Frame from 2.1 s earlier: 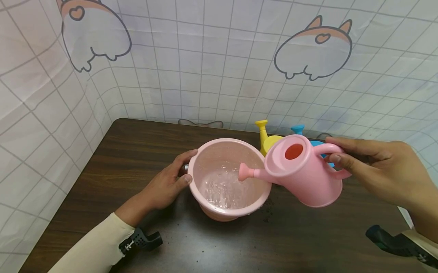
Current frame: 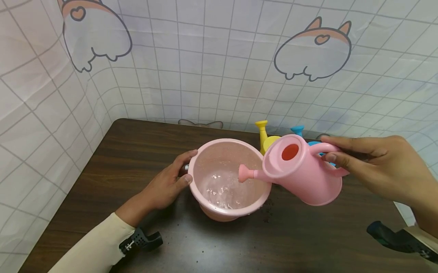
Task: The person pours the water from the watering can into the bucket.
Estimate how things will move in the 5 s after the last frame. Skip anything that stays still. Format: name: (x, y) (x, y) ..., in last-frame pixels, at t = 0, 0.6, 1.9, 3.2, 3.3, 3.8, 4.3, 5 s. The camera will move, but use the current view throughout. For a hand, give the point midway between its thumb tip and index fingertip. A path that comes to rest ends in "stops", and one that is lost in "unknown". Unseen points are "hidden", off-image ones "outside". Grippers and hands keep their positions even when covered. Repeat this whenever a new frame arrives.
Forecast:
pink watering can: (302, 171) (302, 171) (302, 171) (301, 169) (301, 169) (300, 168) (298, 166) (295, 164)
right hand: (322, 149) (322, 149) (321, 150) (312, 147) (311, 148) (306, 147) (296, 145) (285, 143)

